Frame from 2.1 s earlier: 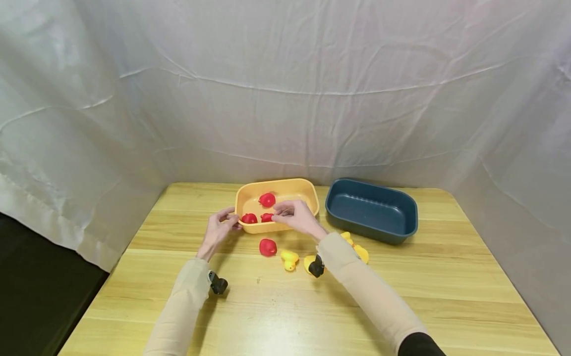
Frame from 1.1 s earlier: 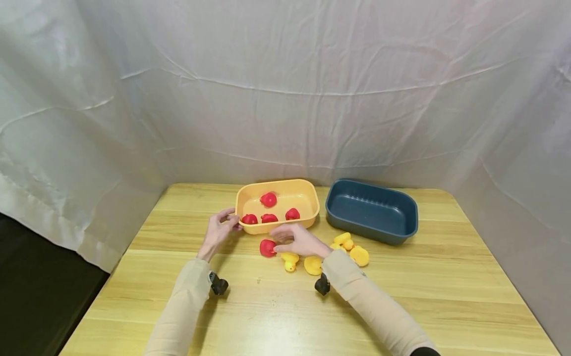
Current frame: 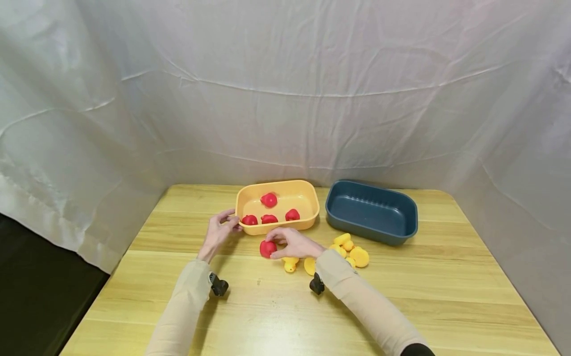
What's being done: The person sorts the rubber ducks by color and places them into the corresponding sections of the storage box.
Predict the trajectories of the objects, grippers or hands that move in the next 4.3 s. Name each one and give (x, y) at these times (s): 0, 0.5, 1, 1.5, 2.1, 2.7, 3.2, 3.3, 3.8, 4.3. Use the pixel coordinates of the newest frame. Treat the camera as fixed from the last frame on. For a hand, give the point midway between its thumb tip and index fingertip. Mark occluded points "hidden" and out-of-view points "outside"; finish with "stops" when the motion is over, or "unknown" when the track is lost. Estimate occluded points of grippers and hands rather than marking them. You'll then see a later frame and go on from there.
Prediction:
red rubber duck: (268, 249) (268, 249) (268, 248) (267, 248) (264, 245) (265, 240) (266, 231) (267, 229) (271, 218) (280, 205)
right hand: (269, 249) (269, 249) (269, 250) (268, 249) (267, 246) (268, 239) (270, 230) (271, 227) (275, 217) (283, 204)

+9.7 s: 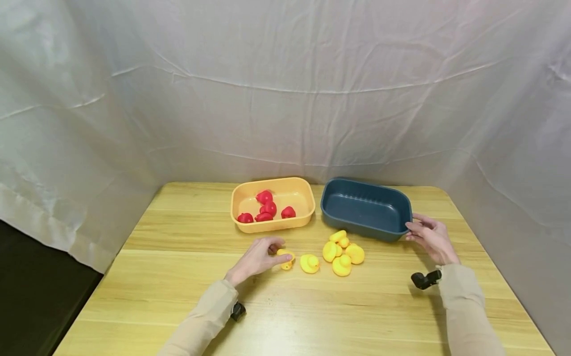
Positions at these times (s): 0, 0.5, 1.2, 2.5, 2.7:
yellow rubber duck: (286, 259) (286, 260) (285, 260) (289, 222) (292, 214)
left hand: (290, 250) (291, 251) (291, 249) (293, 222) (296, 214)

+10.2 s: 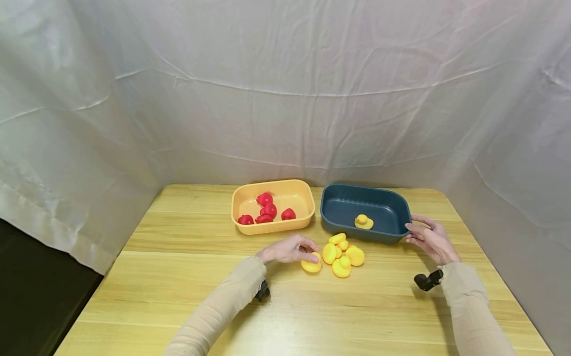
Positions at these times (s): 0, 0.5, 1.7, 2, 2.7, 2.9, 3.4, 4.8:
yellow rubber duck: (311, 262) (314, 253) (322, 228) (325, 222) (332, 214) (333, 213) (335, 209) (344, 223)
left hand: (320, 260) (321, 248) (327, 225) (329, 220) (337, 211) (338, 209) stops

